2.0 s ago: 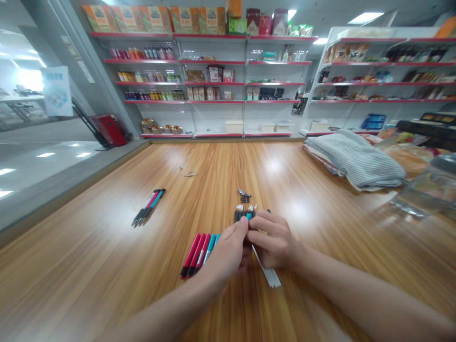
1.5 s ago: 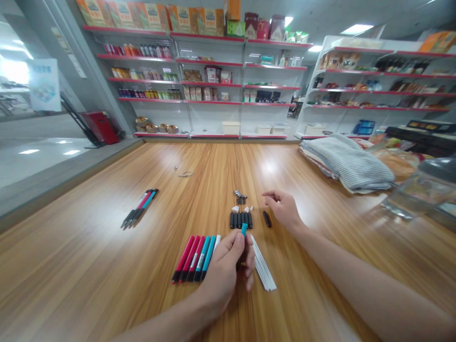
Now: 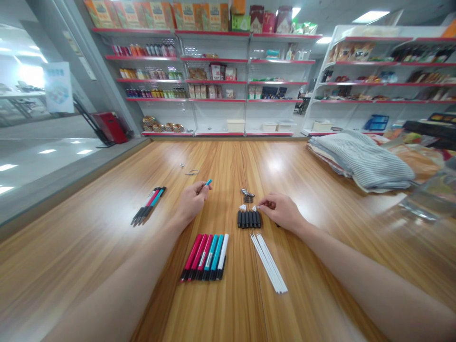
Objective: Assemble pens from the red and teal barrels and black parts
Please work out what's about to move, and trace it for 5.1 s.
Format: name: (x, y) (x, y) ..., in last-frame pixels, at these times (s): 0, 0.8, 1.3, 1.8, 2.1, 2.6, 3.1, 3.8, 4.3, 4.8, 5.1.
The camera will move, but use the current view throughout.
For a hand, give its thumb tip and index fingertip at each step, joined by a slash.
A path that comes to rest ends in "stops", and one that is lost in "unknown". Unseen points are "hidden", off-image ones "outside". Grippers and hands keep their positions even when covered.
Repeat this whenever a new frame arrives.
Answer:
teal pen barrel: (207, 185) (212, 190) (212, 190) (217, 189) (239, 197) (224, 196) stops
left hand: (208, 187)/(211, 190) (215, 192)/(217, 196) (215, 192)/(217, 196) (220, 191)/(222, 195) (240, 201)/(241, 204) (226, 199)/(226, 203) stops

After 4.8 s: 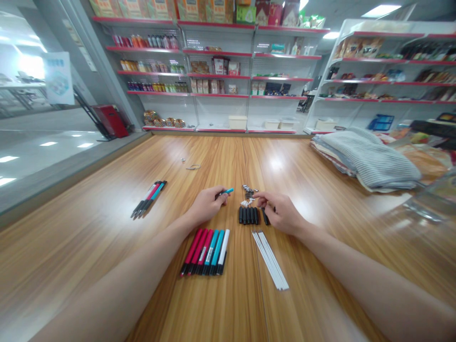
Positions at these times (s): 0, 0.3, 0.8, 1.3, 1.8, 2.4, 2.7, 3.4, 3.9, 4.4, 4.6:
teal pen barrel: (226, 192) (226, 193) (227, 192) (227, 192) (227, 192) (245, 202) (245, 203) (240, 193) (214, 184) (213, 192) (215, 195)
left hand: (228, 195)/(228, 200) (228, 195)/(228, 201) (228, 195)/(229, 200) (228, 195)/(228, 201) (228, 195)/(229, 200) (247, 207)/(249, 206) (247, 208)/(249, 207) (243, 197)/(248, 197) (213, 179)/(221, 178) (215, 186)/(217, 198) (218, 188)/(217, 201)
right hand: (267, 208)/(254, 199) (269, 203)/(257, 198) (269, 198)/(263, 196) (269, 198)/(264, 197) (271, 198)/(263, 196) (262, 205)/(252, 200) (262, 206)/(252, 203) (264, 203)/(259, 196) (264, 244)/(278, 243) (266, 247)/(279, 249) (268, 243)/(280, 251)

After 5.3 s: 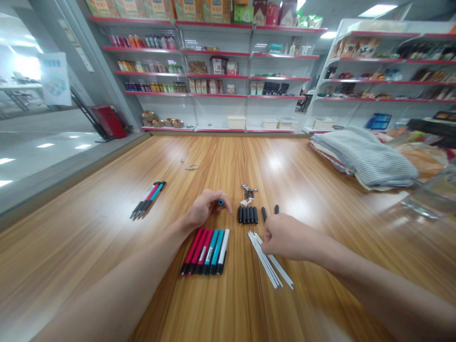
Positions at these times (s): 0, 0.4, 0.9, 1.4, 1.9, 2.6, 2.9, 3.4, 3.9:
teal pen barrel: (220, 202) (221, 205) (227, 206) (227, 201) (226, 197) (238, 203) (239, 204) (232, 197) (219, 195)
white ink refill: (274, 259) (272, 258) (251, 204) (258, 200) (249, 200) (254, 204) (253, 205) (246, 196) (231, 192)
left hand: (221, 192)/(231, 213) (224, 196)/(233, 216) (231, 199)/(237, 215) (240, 200)/(240, 211) (236, 196)/(235, 203) (243, 205)/(247, 209) (241, 207)/(246, 211) (241, 199)/(242, 201) (225, 194)/(225, 199)
right hand: (272, 246)/(275, 247) (269, 246)/(276, 249) (256, 208)/(256, 206) (262, 205)/(261, 201) (261, 207)/(264, 218) (260, 209)/(265, 222) (260, 208)/(256, 215) (266, 195)/(269, 210) (276, 200)/(273, 201)

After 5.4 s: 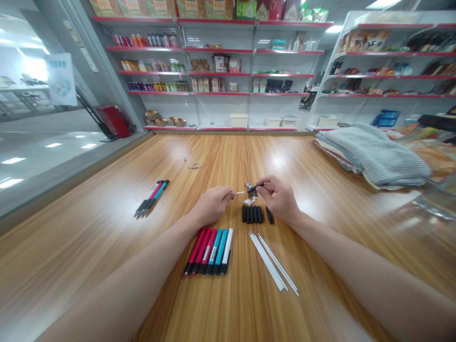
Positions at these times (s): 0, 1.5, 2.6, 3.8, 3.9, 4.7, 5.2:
black pen grip: (256, 187) (242, 196) (240, 197) (242, 198) (242, 198) (240, 199) (244, 198)
right hand: (258, 189)/(257, 186) (248, 201)/(244, 196) (247, 201)/(248, 198) (248, 201)/(244, 197) (247, 202)/(246, 198) (246, 203)/(250, 204) (247, 201)/(250, 203)

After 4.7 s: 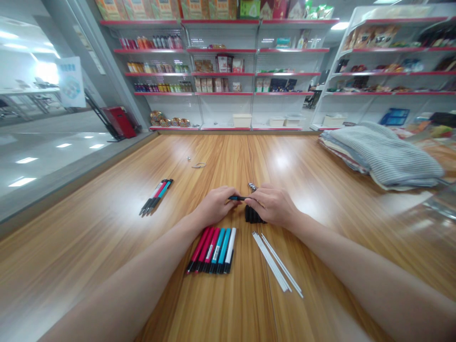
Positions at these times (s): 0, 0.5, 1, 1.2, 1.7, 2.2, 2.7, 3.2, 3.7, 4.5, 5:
black pen grip: (243, 199) (247, 198) (242, 190) (241, 189) (241, 191) (244, 196) (251, 197) (252, 196) (253, 197) (260, 196) (265, 192)
left hand: (238, 202)/(239, 201) (238, 199)/(243, 201) (236, 194)/(239, 194) (236, 193)/(239, 189) (236, 194)/(238, 196) (241, 199)/(245, 195) (242, 201)/(238, 205) (242, 202)/(243, 200) (242, 202)/(242, 201) (242, 203)/(242, 200) (235, 197)/(235, 199)
right hand: (249, 203)/(253, 204) (250, 201)/(254, 202) (261, 187)/(264, 197) (264, 191)/(262, 190) (266, 191)/(262, 190) (253, 199)/(255, 197) (253, 201)/(251, 198) (251, 201)/(248, 195) (253, 201)/(248, 186) (253, 198)/(247, 190) (269, 186)/(261, 190)

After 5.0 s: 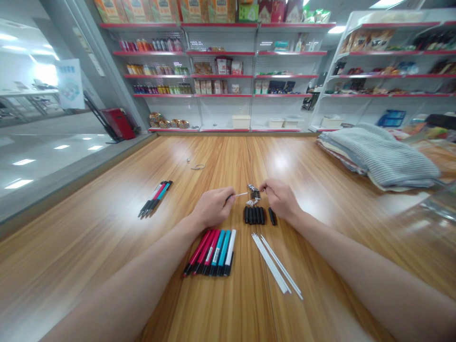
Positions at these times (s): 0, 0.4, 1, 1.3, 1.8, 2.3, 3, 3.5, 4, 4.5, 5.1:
black pen grip: (264, 193) (267, 191) (272, 187) (267, 195) (269, 196) (266, 198) (262, 197) (257, 199) (254, 196) (250, 197) (242, 197)
right hand: (268, 187)/(260, 191) (267, 193)/(266, 194) (268, 189)/(264, 190) (257, 195)/(250, 193) (257, 195)/(252, 193) (253, 197)/(248, 196) (246, 205)/(251, 190) (243, 212)/(247, 186) (256, 199)/(245, 191) (255, 202)/(244, 196) (253, 199)/(248, 188)

